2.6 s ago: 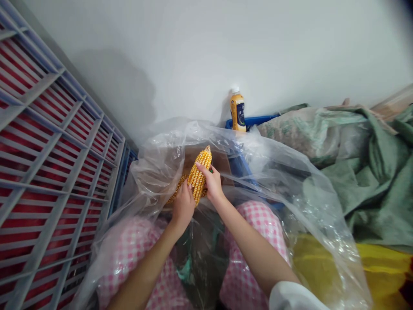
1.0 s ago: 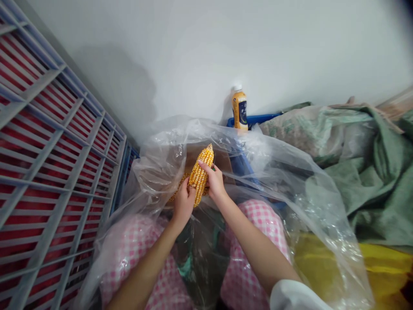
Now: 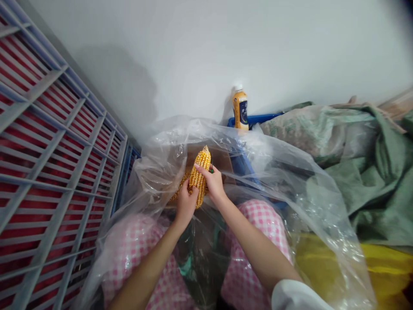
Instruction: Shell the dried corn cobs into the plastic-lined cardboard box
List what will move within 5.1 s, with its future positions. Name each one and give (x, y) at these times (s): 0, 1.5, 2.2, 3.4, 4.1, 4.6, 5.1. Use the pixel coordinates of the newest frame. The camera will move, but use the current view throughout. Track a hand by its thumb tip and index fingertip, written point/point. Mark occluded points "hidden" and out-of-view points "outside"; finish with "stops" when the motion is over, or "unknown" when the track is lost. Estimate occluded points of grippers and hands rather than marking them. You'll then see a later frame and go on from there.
right hand: (198, 167)/(200, 166) (199, 164)/(201, 164) (199, 166)/(201, 165) (207, 159)/(208, 164) (205, 159)/(207, 164) (202, 161)/(205, 164) (201, 162)/(204, 165)

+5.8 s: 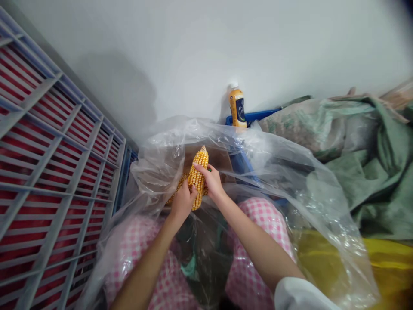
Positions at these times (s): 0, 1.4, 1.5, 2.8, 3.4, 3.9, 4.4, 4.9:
left hand: (192, 186)/(192, 185) (192, 185)/(194, 181) (192, 186)/(194, 181) (188, 180)/(192, 176) (189, 184)/(193, 182) (190, 186)/(191, 185) (192, 189)/(192, 188) (188, 183)/(191, 182)

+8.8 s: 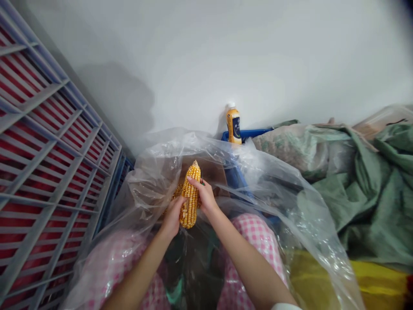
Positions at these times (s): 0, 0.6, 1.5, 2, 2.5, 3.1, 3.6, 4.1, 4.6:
left hand: (187, 198)/(187, 199) (187, 194)/(188, 193) (187, 198)/(186, 200) (185, 195)/(187, 195) (186, 199)/(186, 199) (185, 196)/(186, 194) (185, 192)/(188, 190) (184, 196)/(187, 193) (188, 195)/(188, 195)

